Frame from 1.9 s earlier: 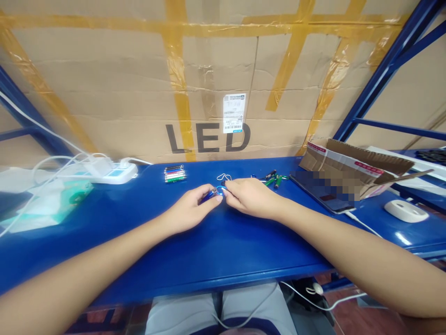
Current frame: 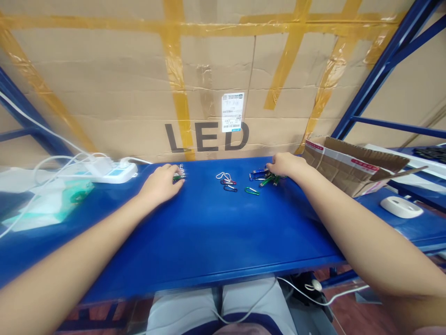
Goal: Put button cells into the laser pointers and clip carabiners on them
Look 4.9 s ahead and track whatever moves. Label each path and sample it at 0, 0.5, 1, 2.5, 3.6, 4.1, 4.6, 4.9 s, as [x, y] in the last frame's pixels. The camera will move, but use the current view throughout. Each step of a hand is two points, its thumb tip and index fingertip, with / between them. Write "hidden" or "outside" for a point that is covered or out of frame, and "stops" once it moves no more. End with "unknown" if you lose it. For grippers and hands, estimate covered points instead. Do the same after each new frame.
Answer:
green laser pointer: [176, 180] [174, 180] [176, 181] [204, 190] [205, 195] [208, 199] [205, 198] [214, 186]
green carabiner: [252, 191] [249, 191] [234, 193] [218, 195] [220, 190] [219, 186] [220, 184] [225, 181]
left hand: [183, 180]/[181, 177] [181, 181]/[180, 181] [181, 181]/[178, 180] [219, 192]/[205, 198] [224, 196]/[216, 204] [224, 191]/[218, 202] [221, 188]/[216, 197] [207, 188]/[207, 180]
right hand: [267, 166]/[273, 167] [252, 196]/[257, 194] [244, 194]/[245, 196] [220, 200]/[229, 204] [222, 194]/[230, 197] [222, 191]/[229, 193] [223, 190]/[229, 192] [228, 181]/[233, 187]

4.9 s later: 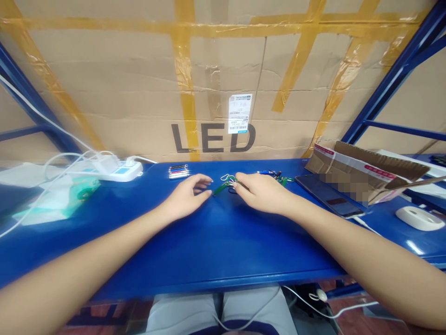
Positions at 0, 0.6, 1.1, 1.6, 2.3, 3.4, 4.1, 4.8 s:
green laser pointer: [220, 189] [259, 184] hidden hidden hidden [261, 183] stops
green carabiner: [231, 183] [272, 182] hidden hidden hidden hidden hidden hidden
silver laser pointer: [179, 176] [179, 176] [191, 184] [211, 189] [215, 188] [214, 193] [216, 209] [216, 214]
silver carabiner: [232, 178] [232, 178] [235, 181] [237, 182] [225, 183] [226, 198] [225, 195] [224, 194]
left hand: [213, 191]/[213, 182] [183, 180]/[181, 174] [198, 182]/[194, 184] [215, 187]/[213, 191] [223, 185]/[223, 199] [229, 193]/[220, 207] [235, 219]/[221, 219] [232, 202]/[221, 213]
right hand: [235, 184]/[240, 190] [270, 178]/[275, 179] [241, 187]/[235, 185] [239, 181]/[238, 184] [227, 179]/[227, 183] [227, 207]/[231, 207] [227, 198]/[236, 203] [227, 199]/[232, 201]

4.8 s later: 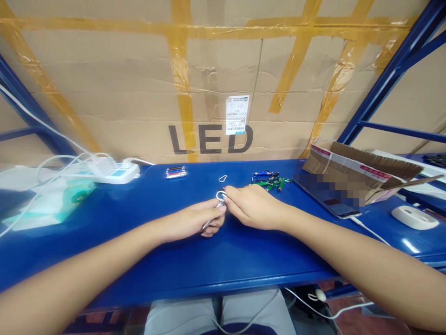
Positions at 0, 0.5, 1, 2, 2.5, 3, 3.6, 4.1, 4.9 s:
silver laser pointer: [211, 219] [211, 219] [213, 199] [245, 186] [254, 176] [252, 177] [254, 176] [256, 180] hidden
silver carabiner: [221, 196] [221, 195] [223, 188] [252, 173] [259, 166] [255, 172] [258, 168] [268, 176] hidden
silver laser pointer: [176, 176] [176, 176] [176, 176] [176, 176] [176, 176] [176, 176] [176, 176] [180, 184] [210, 200]
left hand: [229, 205]/[219, 216] [230, 204]/[220, 215] [226, 194]/[217, 204] [182, 177]/[181, 175] [181, 181]/[180, 177] [182, 182]/[180, 178] [181, 181]/[177, 173] [180, 183]/[179, 182] [214, 200]/[217, 193]
right hand: [224, 201]/[230, 203] [225, 200]/[230, 203] [226, 195]/[230, 198] [251, 172]/[254, 179] [258, 166]/[258, 175] [247, 173]/[256, 181] [252, 166]/[257, 177] [265, 172]/[271, 175] [239, 184]/[230, 184]

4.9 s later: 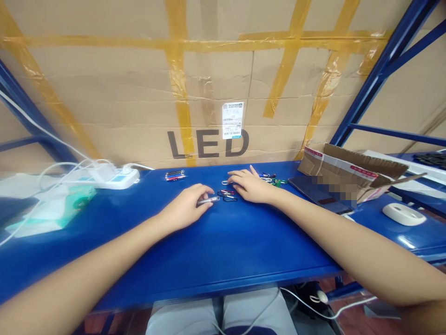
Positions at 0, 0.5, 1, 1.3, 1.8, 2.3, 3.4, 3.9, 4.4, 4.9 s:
silver laser pointer: [207, 200] [208, 202] [210, 197] [206, 191] [207, 191] [210, 194] [209, 196] [213, 195] [217, 196] [220, 199]
silver carabiner: [226, 182] [237, 187] [229, 182] [217, 190] [221, 194] [220, 198] [220, 197] [221, 198] [224, 192] [222, 193]
left hand: [212, 202]/[215, 195] [216, 205]/[218, 202] [216, 200]/[217, 199] [218, 193]/[215, 197] [220, 190]/[214, 201] [223, 194]/[217, 208] [224, 197]/[217, 211] [225, 197]/[219, 211] [226, 197]/[221, 208] [229, 202]/[221, 215]
right hand: [236, 186]/[227, 186] [236, 190]/[237, 187] [229, 184]/[232, 183] [219, 189]/[219, 180] [219, 199]/[224, 201] [224, 205]/[228, 205] [222, 204]/[227, 203] [222, 205]/[228, 203] [224, 195]/[231, 197] [224, 197]/[230, 198]

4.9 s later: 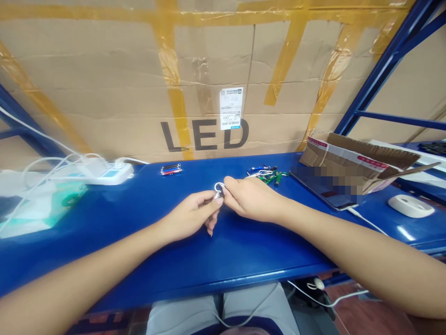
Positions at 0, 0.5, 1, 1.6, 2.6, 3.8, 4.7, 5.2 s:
silver laser pointer: [215, 197] [195, 180] [207, 191] [208, 192] [207, 194] [206, 203] [215, 205] [215, 196]
silver carabiner: [220, 188] [224, 176] [220, 181] [218, 183] [218, 190] [222, 196] [229, 208] [227, 199]
left hand: [227, 199]/[218, 213] [207, 179]/[208, 183] [222, 194]/[224, 190] [222, 198]/[224, 189] [216, 190]/[214, 204] [214, 191]/[219, 207] [224, 205]/[223, 216] [214, 204]/[221, 198]
right hand: [221, 192]/[228, 194] [226, 182]/[232, 186] [222, 187]/[228, 192] [220, 189]/[228, 193] [216, 188]/[227, 200] [217, 196]/[225, 205] [222, 209]/[231, 213] [219, 195]/[230, 203]

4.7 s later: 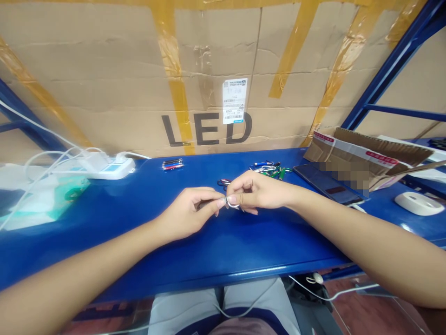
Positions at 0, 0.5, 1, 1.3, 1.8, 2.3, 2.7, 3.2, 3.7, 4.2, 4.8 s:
silver laser pointer: [218, 200] [218, 191] [216, 188] [218, 183] [244, 170] [250, 171] [255, 168] stops
silver carabiner: [233, 203] [230, 193] [228, 190] [227, 179] [255, 160] hidden hidden hidden hidden hidden hidden
bunch of red and dark laser pointers: [172, 165] [172, 165] [172, 165] [172, 165] [172, 165] [172, 165] [170, 166] [175, 169] [184, 177] stops
left hand: [227, 200]/[226, 211] [216, 199]/[224, 193] [219, 185]/[219, 199] [216, 183]/[219, 181] [179, 171]/[179, 166] [175, 171]/[174, 166] [175, 167]/[175, 160] [175, 171]/[177, 160] [184, 182]/[189, 172] [187, 181]/[192, 172] [186, 181]/[190, 176]
right hand: [226, 203]/[234, 208] [222, 189]/[234, 198] [219, 179]/[229, 195] [220, 174]/[233, 185] [251, 160]/[257, 166] [250, 164]/[250, 160] [227, 200]/[217, 191] [237, 191]/[227, 183] [235, 190]/[234, 190] [235, 185]/[236, 184] [274, 158]/[274, 156]

